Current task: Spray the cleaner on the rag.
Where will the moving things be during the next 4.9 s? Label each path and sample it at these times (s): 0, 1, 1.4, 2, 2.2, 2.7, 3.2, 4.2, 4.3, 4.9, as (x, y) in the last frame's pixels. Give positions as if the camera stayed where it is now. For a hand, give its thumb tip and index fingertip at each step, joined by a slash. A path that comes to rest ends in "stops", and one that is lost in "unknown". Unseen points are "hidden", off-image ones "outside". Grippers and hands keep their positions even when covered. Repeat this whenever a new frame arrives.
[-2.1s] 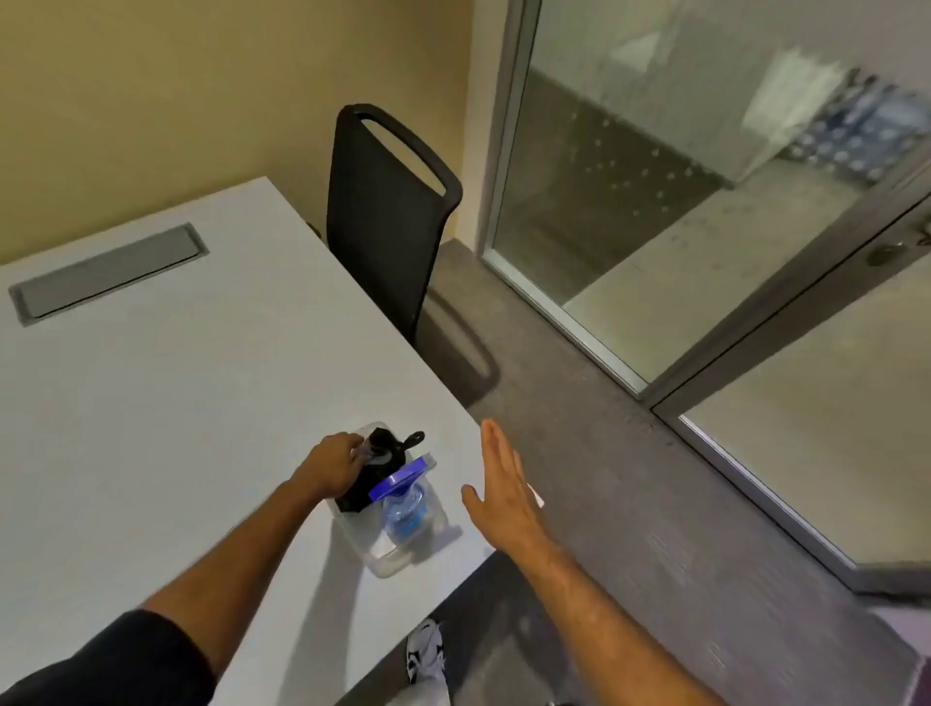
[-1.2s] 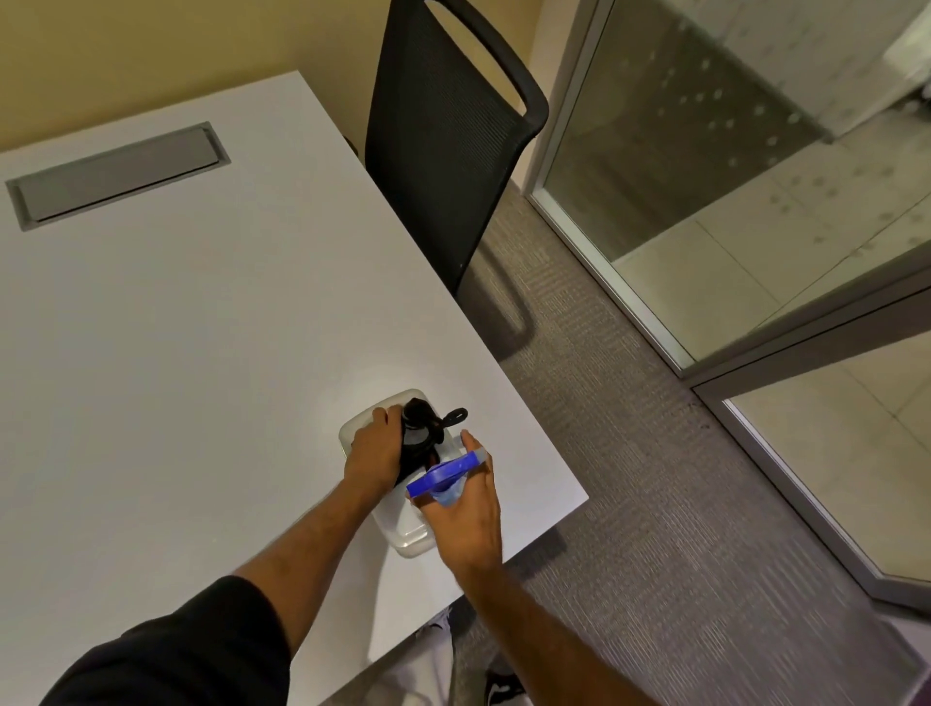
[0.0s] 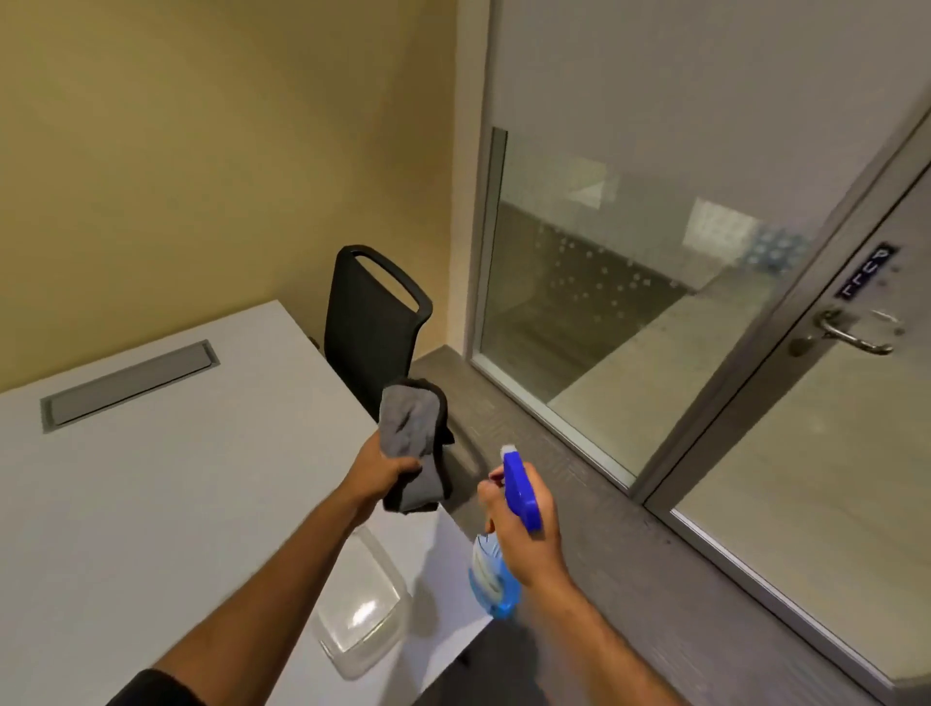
gray rag with black trim: (415, 445) (716, 404) (726, 393) (741, 389) (749, 395) (756, 388) (759, 395) (744, 405) (721, 409) (485, 444)
blue spray cleaner bottle: (503, 544) (841, 648) (849, 602) (877, 612) (896, 593) (864, 631) (908, 616) (897, 682) (896, 668) (600, 587)
left hand: (423, 465)/(409, 432) (705, 390)/(697, 384) (701, 365)/(715, 374) (715, 362)/(729, 366) (726, 368)/(735, 371) (731, 359)/(745, 362) (732, 367)/(750, 371) (715, 376)/(731, 380) (695, 382)/(701, 380) (457, 418)/(464, 427)
right hand: (481, 488)/(489, 486) (806, 524)/(811, 546) (820, 482)/(810, 516) (845, 494)/(836, 518) (858, 466)/(847, 488) (810, 499)/(806, 518) (846, 478)/(847, 491) (810, 526)/(824, 536) (809, 521)/(812, 536) (547, 528)/(566, 519)

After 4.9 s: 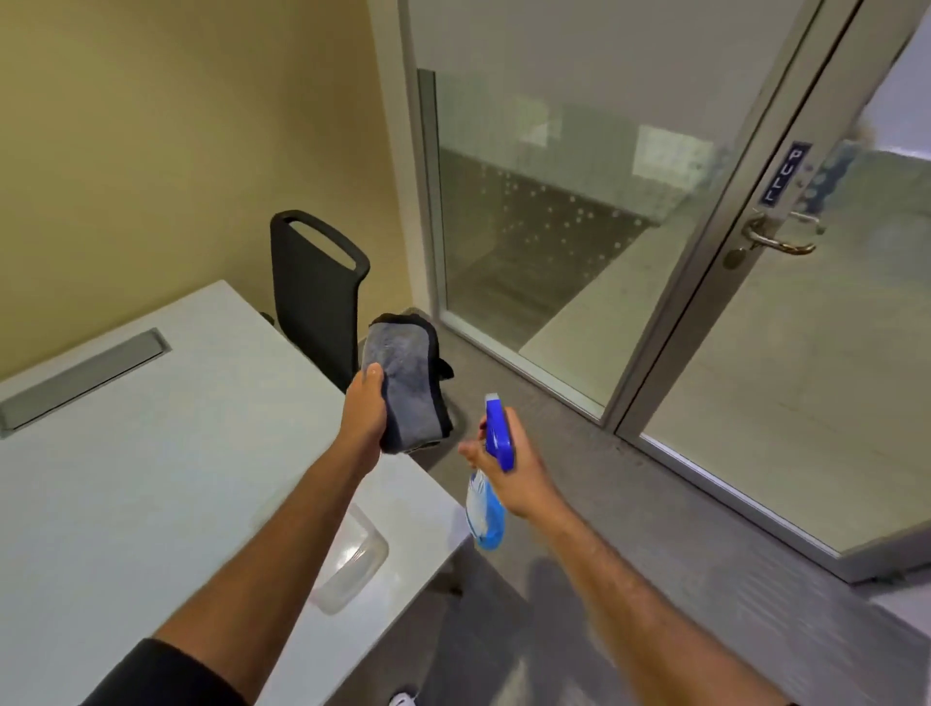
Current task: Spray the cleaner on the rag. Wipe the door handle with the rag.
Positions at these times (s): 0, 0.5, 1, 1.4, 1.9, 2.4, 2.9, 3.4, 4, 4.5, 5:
gray rag with black trim: (407, 383) (356, 396) (395, 377) (522, 358) (705, 311) (773, 262) (817, 233) (822, 187) (778, 205) (773, 216) (818, 242)
blue spray cleaner bottle: (490, 483) (399, 491) (410, 496) (432, 501) hidden hidden hidden hidden hidden hidden hidden
left hand: (374, 361)/(388, 371) (332, 374)/(348, 386) (371, 350)/(388, 363) (504, 331)/(515, 345) (716, 302)/(693, 292) (764, 267)/(759, 261) (801, 186)/(814, 169) (820, 131)/(863, 112) (817, 128)/(860, 119) (808, 144)/(851, 138) (811, 142)/(852, 139)
right hand: (459, 445)/(479, 436) (382, 483)/(407, 461) (399, 523)/(420, 464) (550, 379)/(545, 378) (693, 320)/(696, 320) (775, 252)/(752, 260) (818, 227)/(832, 224) (793, 209)/(818, 190) (758, 225)/(784, 192) (765, 222)/(764, 212) (820, 253)/(824, 237)

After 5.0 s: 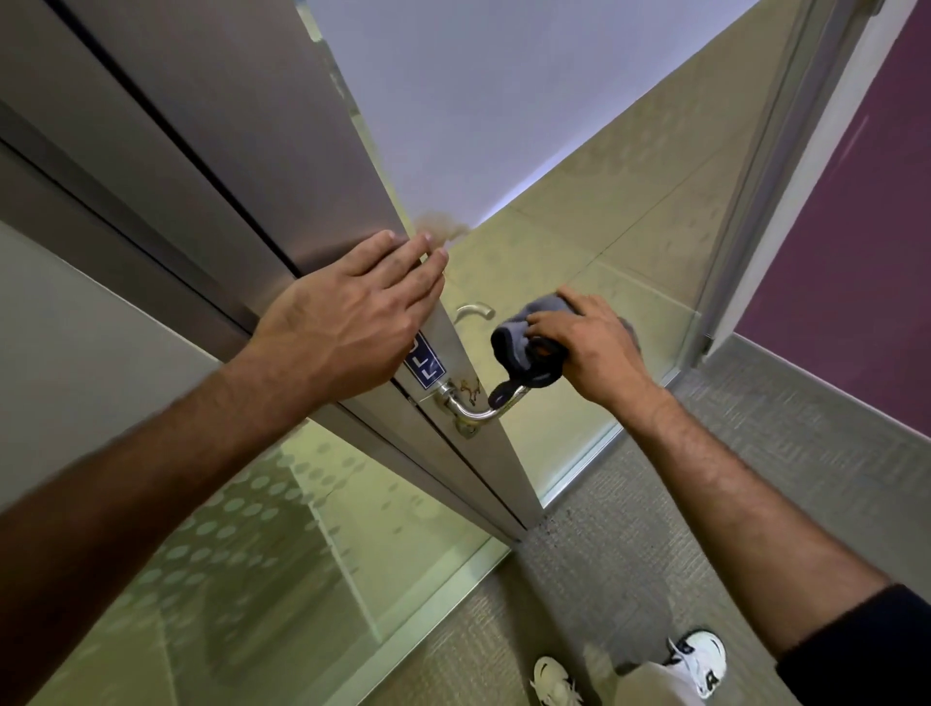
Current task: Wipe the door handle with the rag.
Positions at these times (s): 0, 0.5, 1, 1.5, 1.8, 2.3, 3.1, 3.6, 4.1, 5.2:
gray rag with black trim: (538, 342) (506, 418) (516, 395) (482, 412) (477, 413) (504, 379) (476, 444) (521, 416) (491, 409) (503, 439)
left hand: (418, 317)/(446, 253) (417, 315)/(442, 253) (419, 316)/(445, 254) (417, 315)/(441, 251) (416, 317)/(440, 257) (422, 324)/(444, 252) (412, 315)/(430, 259) (419, 320)/(439, 260) (419, 316)/(431, 266) (423, 317)/(430, 267)
right hand: (561, 349)/(535, 333) (530, 454)/(491, 414) (503, 425)/(471, 390) (476, 446)/(454, 443) (488, 414)/(490, 421) (507, 409)/(475, 379) (481, 432)/(464, 422) (514, 425)/(523, 401) (479, 430)/(482, 396) (501, 457)/(498, 435)

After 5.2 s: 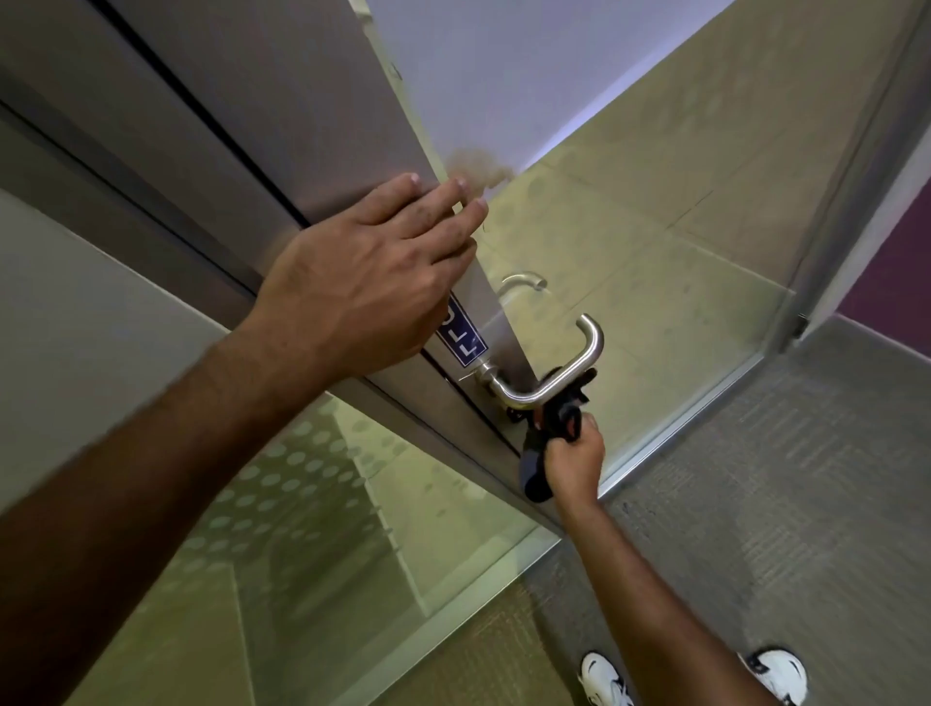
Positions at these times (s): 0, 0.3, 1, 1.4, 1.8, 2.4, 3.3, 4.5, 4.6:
gray rag with black trim: (553, 425) (528, 416) (475, 467) (519, 387) (533, 383) (579, 372) (588, 322) (584, 376) (591, 387)
right hand: (550, 444)/(547, 420) (523, 440)/(512, 410) (474, 475)/(483, 433) (500, 409)/(496, 400) (523, 444)/(496, 441) (582, 380)/(597, 340) (615, 372)/(587, 317) (586, 377)/(592, 354) (593, 390)/(593, 367)

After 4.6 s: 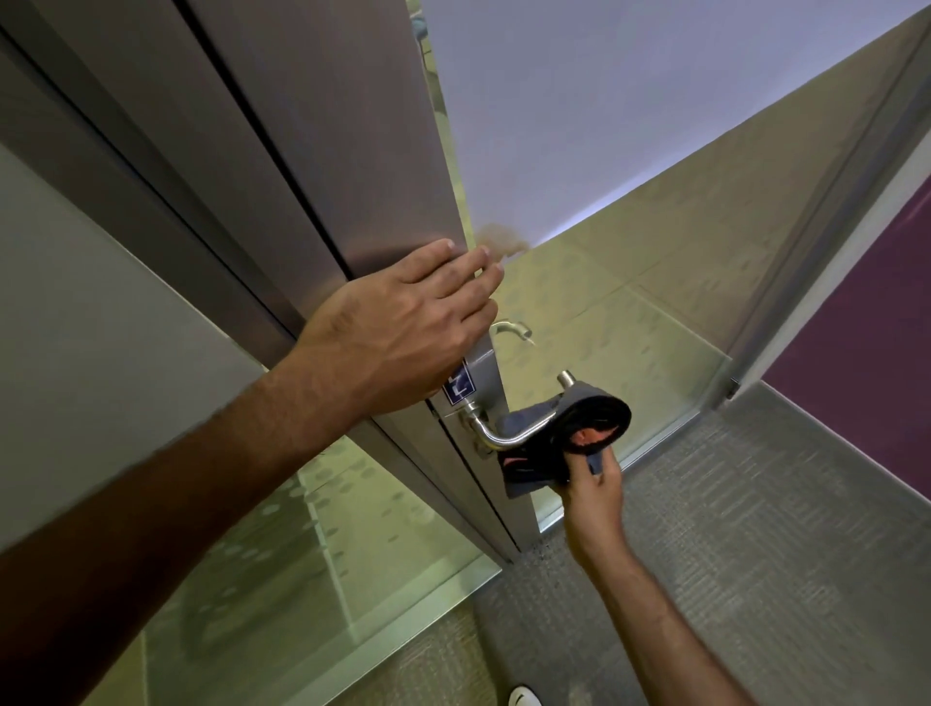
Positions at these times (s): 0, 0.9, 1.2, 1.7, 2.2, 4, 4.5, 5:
gray rag with black trim: (564, 437) (531, 467) (526, 443) (511, 424) (545, 418) (475, 398) (502, 383) (491, 395)
left hand: (467, 337)/(492, 281) (469, 334)/(484, 282) (469, 336)/(487, 282) (469, 341)/(491, 284) (467, 338)/(489, 284) (419, 301)/(480, 245) (423, 299)/(480, 246) (457, 348)/(495, 297)
right hand: (566, 440)/(568, 419) (527, 477)/(507, 461) (551, 453)/(547, 411) (478, 458)/(497, 420) (534, 449)/(524, 425) (464, 410)/(473, 366) (526, 388)/(538, 396) (488, 407)/(503, 421)

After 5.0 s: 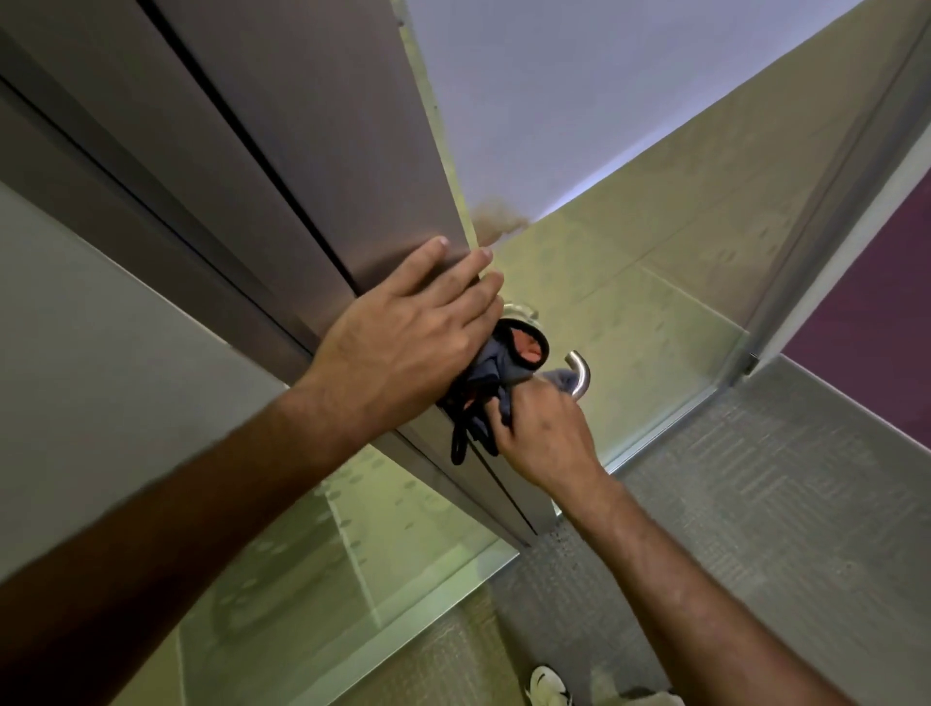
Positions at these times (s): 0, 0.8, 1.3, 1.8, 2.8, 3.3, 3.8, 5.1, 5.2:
gray rag with black trim: (498, 381) (571, 345) (551, 421) (528, 433) (544, 413) (558, 430) (569, 444) (746, 464) (760, 487)
left hand: (458, 334)/(496, 278) (467, 334)/(498, 284) (471, 331)/(494, 277) (479, 330)/(488, 277) (478, 328)/(487, 282) unknown
right hand: (495, 393)/(511, 408) (584, 344)/(587, 353) (536, 443)/(539, 437) (535, 454)/(534, 431) (542, 423)/(534, 398) unknown

